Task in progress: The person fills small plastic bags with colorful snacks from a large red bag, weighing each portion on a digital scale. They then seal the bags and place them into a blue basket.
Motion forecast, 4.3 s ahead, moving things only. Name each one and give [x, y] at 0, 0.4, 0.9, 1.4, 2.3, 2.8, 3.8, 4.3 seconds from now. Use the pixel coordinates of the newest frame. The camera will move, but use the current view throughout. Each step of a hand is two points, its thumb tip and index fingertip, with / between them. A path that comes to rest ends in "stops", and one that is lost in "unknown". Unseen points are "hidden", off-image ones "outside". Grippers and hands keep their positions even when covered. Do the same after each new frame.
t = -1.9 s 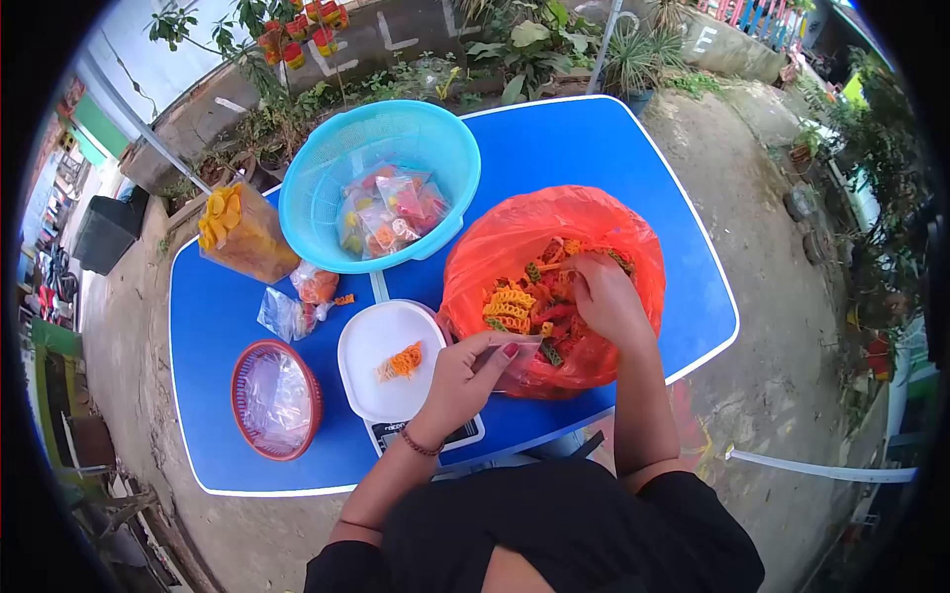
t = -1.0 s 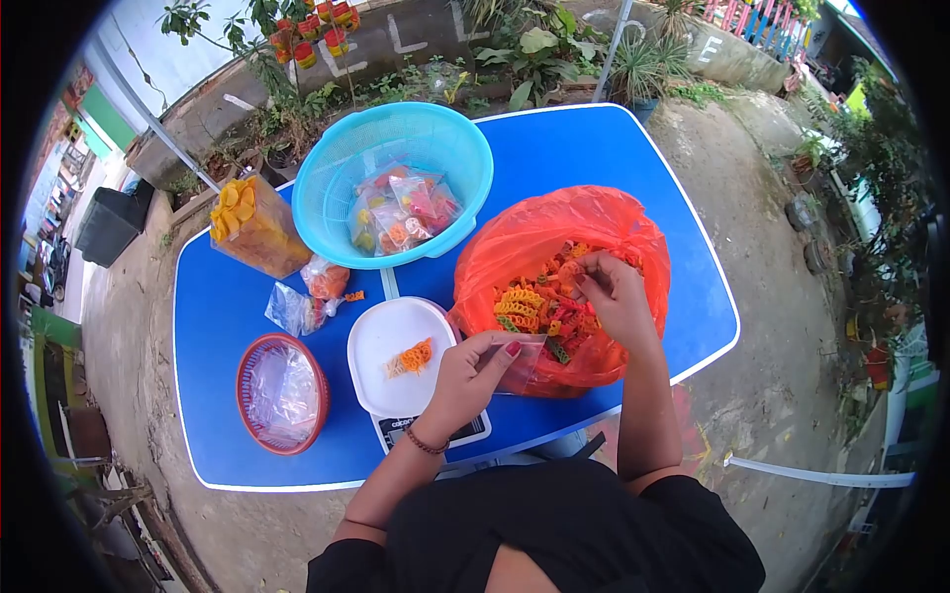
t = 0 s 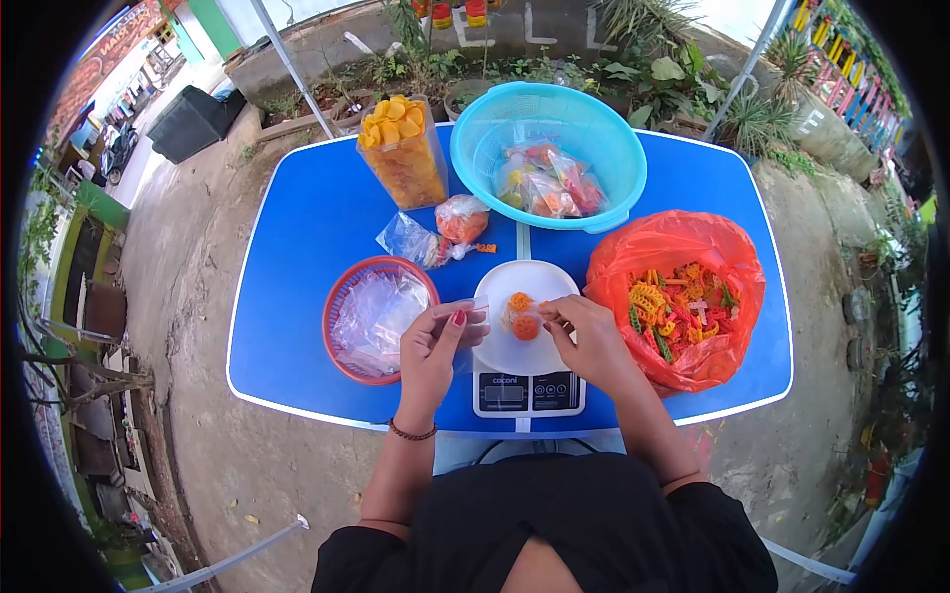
small clear zip bag: [466, 323] [473, 333] [476, 355] [491, 369] [482, 350] [497, 351] [482, 342] [495, 344]
round orange cracker: [525, 328] [523, 328] [521, 327] [526, 320] [488, 371] [489, 369] stops
small pale round cracker: [509, 317] [509, 317] [509, 317] [509, 317] [518, 316] [524, 316] [484, 352] hidden
left hand: [457, 314]/[471, 305] [463, 321]/[478, 314] [468, 335]/[476, 327] [499, 346]/[497, 340] [473, 328]/[482, 319] [510, 341]/[505, 334] [465, 318]/[481, 311] [509, 327]/[504, 321]
right hand: [554, 323]/[544, 313] [557, 326]/[551, 311] [542, 331]/[534, 313] [537, 324]/[534, 307] [526, 324]/[507, 307] [531, 319]/[528, 307] [533, 309]/[524, 285] [530, 301]/[529, 280]

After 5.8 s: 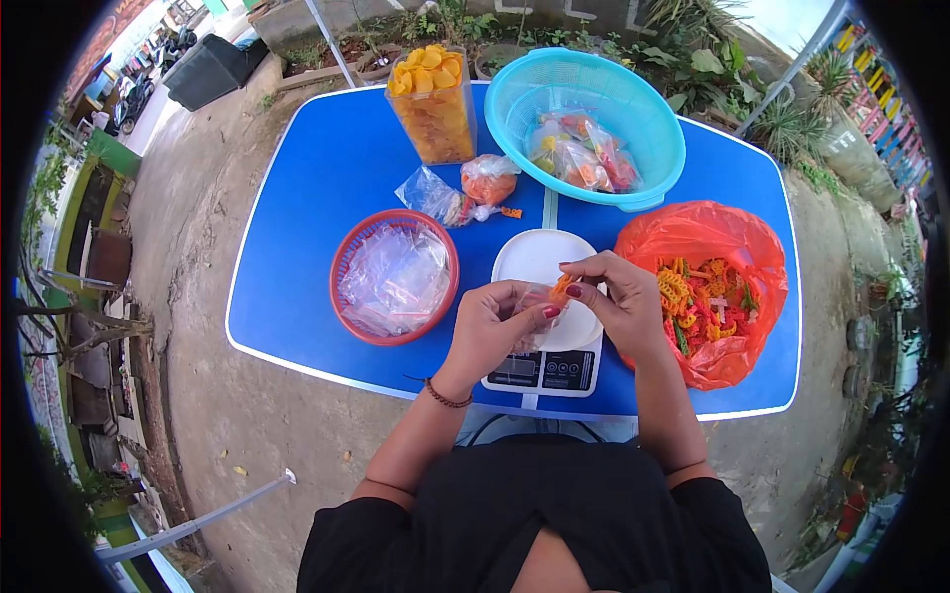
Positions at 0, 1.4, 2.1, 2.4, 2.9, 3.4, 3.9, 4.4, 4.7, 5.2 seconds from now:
small clear zip bag: [534, 314] [545, 312] [560, 343] [561, 349] [553, 349] [556, 304] [593, 156] stops
round orange cracker: hidden hidden [561, 347] [558, 353] [553, 363] [554, 328] [602, 171] hidden hidden hidden
short orange lattice cracker: [561, 289] [541, 316] hidden hidden hidden [548, 313] [593, 154] hidden hidden hidden
left hand: [551, 307]/[550, 299] [537, 304]/[546, 281] [537, 339]/[542, 330] [547, 350]/[551, 341] [543, 344]/[546, 329] [528, 335]/[522, 305] [586, 197]/[598, 159] [484, 248]/[482, 200] [380, 304]/[373, 268] [380, 308]/[364, 271]
right hand: [568, 292]/[567, 272] [571, 304]/[575, 295] [588, 340]/[592, 334] [581, 344]/[581, 340] [576, 340]/[577, 333] [556, 347]/[592, 294] [613, 202]/[616, 174] [502, 231]/[492, 199] [401, 293]/[389, 265] [390, 289]/[380, 284]

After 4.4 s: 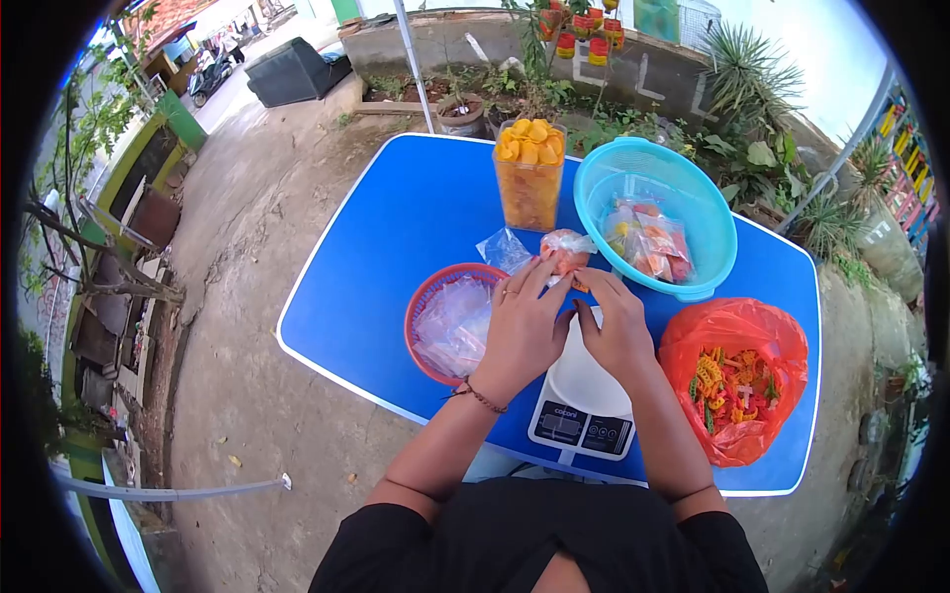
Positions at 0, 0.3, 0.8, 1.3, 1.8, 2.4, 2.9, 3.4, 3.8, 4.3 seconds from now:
small clear zip bag: hidden hidden [460, 332] [579, 353] [692, 391] [706, 378] [707, 374] [705, 374] stops
left hand: [563, 316]/[571, 274] [456, 347]/[456, 313] [459, 350]/[453, 315] [574, 356]/[584, 350] [696, 386]/[704, 382] [714, 365]/[719, 365] [711, 356]/[719, 362] [709, 359]/[718, 360] [707, 357]/[714, 353] [702, 346]/[711, 344]
right hand: [582, 304]/[580, 275] [477, 340]/[471, 313] [473, 336]/[464, 329] [598, 350]/[595, 342] [742, 393]/[747, 377] [729, 390]/[738, 365] [756, 382]/[772, 359] [744, 394]/[756, 382] [740, 395]/[754, 383] [696, 403]/[697, 388]

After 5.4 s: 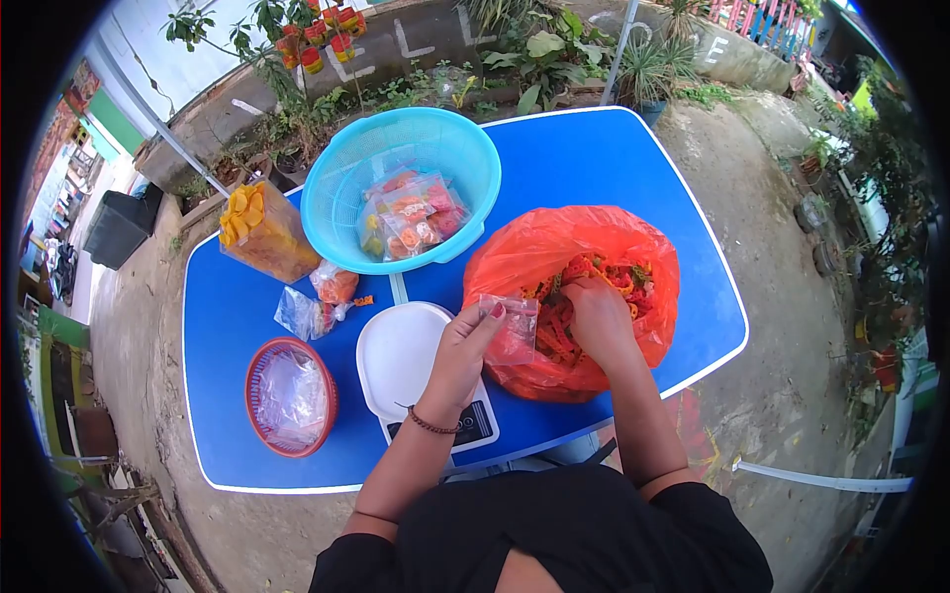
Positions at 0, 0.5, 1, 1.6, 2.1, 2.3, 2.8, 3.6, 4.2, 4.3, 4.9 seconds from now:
small clear zip bag: [511, 329] [510, 333] [512, 343] [420, 355] [371, 379] [438, 355] [538, 356] [568, 399] [565, 399] [565, 400] [543, 371]
small pale round cracker: hidden hidden hidden [467, 342] [408, 367] stops
left hand: [497, 313]/[512, 300] [498, 315]/[517, 309] [499, 324]/[520, 318] [408, 342]/[426, 331] [359, 366]/[374, 359] [426, 338]/[443, 332] [540, 342]/[551, 335] [570, 403]/[576, 402] [566, 403]/[574, 397] [565, 402]/[574, 396] [540, 371]/[557, 365]
right hand: [580, 309]/[567, 293] [562, 306]/[561, 292] [561, 298]/[558, 284] [483, 348]/[468, 340] [430, 356]/[420, 351] [528, 318]/[518, 309] [568, 348]/[563, 330] [595, 338]/[591, 321] [570, 344]/[573, 325] [569, 341]/[574, 324] [572, 330]/[574, 320]

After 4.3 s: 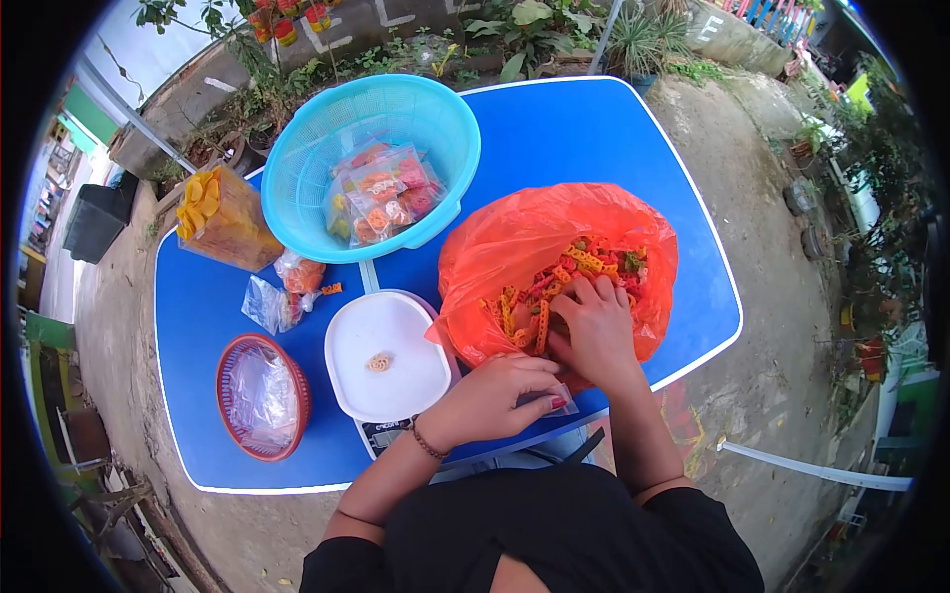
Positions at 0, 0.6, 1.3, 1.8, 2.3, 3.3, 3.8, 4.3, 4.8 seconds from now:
small clear zip bag: [552, 402] [528, 371] [315, 378] [342, 376] [502, 335] [504, 323] [498, 332] [385, 371] [315, 419]
long orange lattice cracker: hidden [553, 312] [385, 354] stops
small yellow lattice cracker: hidden hidden hidden hidden hidden hidden [584, 309] [465, 372] [392, 378]
left hand: [553, 404]/[563, 397] [526, 372]/[544, 365] [303, 368]/[317, 354] [333, 367]/[350, 352] [501, 319]/[517, 310] [500, 308]/[518, 300] [495, 314]/[516, 307] [377, 363]/[398, 351] [298, 404]/[314, 390]
right hand: [556, 332]/[562, 314] [560, 321]/[562, 311] [407, 373]/[396, 366] [431, 367]/[420, 360] [583, 307]/[576, 291] [581, 317]/[575, 299] [589, 309]/[580, 295] [486, 366]/[475, 360] [406, 367]/[394, 361]

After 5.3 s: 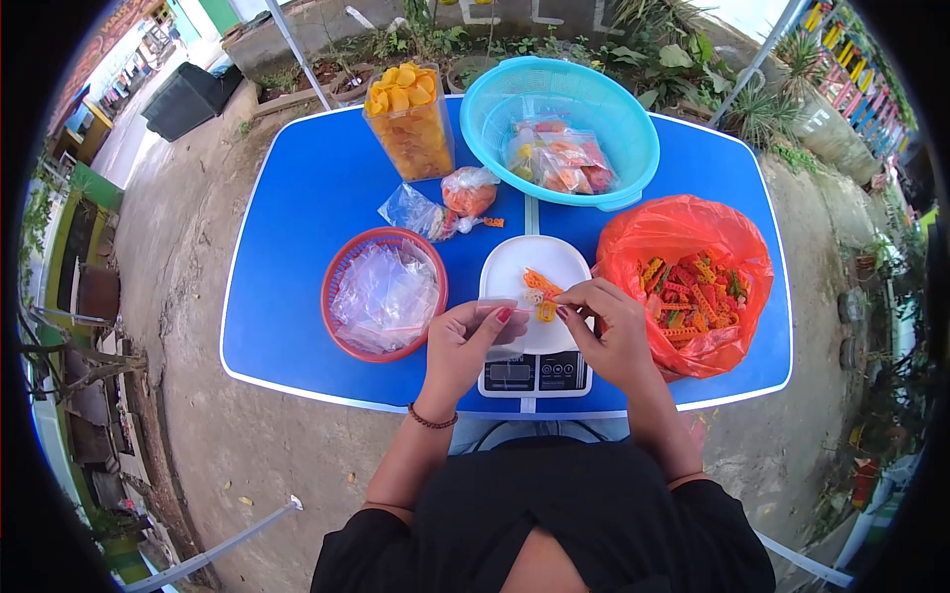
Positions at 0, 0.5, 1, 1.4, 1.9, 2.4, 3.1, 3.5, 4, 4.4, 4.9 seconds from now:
small clear zip bag: [502, 331] [503, 346] [501, 342] [488, 346] [511, 344] [516, 343] [485, 320] [499, 323] [516, 334] [518, 338] [496, 318]
small pale round cracker: [531, 298] [531, 298] [531, 298] [531, 298] [531, 298] [531, 298] [531, 296] [536, 304] [547, 307] [529, 321] [497, 328]
small yellow lattice cracker: [546, 311] [546, 311] [546, 311] [544, 313] [528, 320] [511, 318] [489, 315] [503, 320] [504, 325] [505, 330] [507, 335]
left hand: [503, 310]/[513, 307] [525, 349]/[515, 325] [519, 344]/[521, 319] [484, 318]/[502, 308] [527, 346]/[519, 321] [530, 340]/[527, 316] [466, 296]/[487, 286] [489, 301]/[501, 291] [527, 329]/[527, 315] [526, 328]/[532, 318] [483, 299]/[501, 292]
right hand: [569, 311]/[560, 299] [532, 347]/[515, 341] [545, 326]/[538, 318] [549, 323]/[548, 304] [536, 326]/[538, 306] [538, 335]/[534, 330] [545, 309]/[537, 296] [544, 318]/[540, 306] [552, 305]/[553, 293] [537, 322]/[531, 319] [562, 302]/[558, 281]

